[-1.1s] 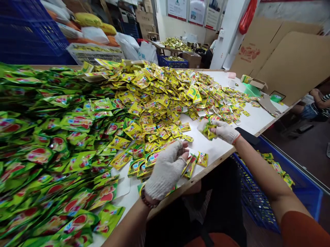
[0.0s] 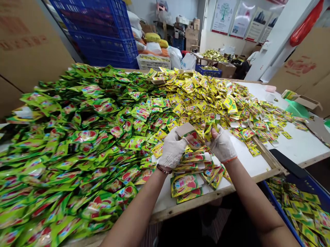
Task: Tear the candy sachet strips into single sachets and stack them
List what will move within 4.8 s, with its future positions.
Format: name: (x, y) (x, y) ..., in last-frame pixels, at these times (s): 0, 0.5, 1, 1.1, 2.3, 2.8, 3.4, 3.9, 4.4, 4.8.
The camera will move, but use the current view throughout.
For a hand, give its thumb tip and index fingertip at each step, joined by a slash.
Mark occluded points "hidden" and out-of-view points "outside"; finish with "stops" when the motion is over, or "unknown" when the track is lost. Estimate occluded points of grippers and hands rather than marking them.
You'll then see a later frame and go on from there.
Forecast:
small watermelon-print candy box: (190, 137) (186, 137) (195, 148) (196, 148) (197, 175) (198, 191) (197, 191) (194, 192) (192, 192) (191, 193)
bunch of yellow candy sachets: (209, 132) (204, 134) (202, 135) (202, 136) hidden hidden hidden hidden hidden hidden
left hand: (195, 135)/(189, 128) (197, 141)/(185, 128) (192, 151)/(194, 137) (194, 153)/(195, 139) (202, 186)/(202, 168) (206, 203)/(204, 187) (193, 194)/(187, 181) (186, 193)/(189, 190) (187, 195)/(184, 179) (184, 196)/(193, 188)
right hand: (210, 129)/(210, 127) (204, 134)/(206, 132) (203, 136)/(210, 142) (203, 136)/(210, 141) (203, 174)/(206, 178) (204, 192)/(215, 199) (201, 187)/(202, 182) (199, 186)/(198, 185) (195, 188)/(189, 186) (201, 197)/(186, 190)

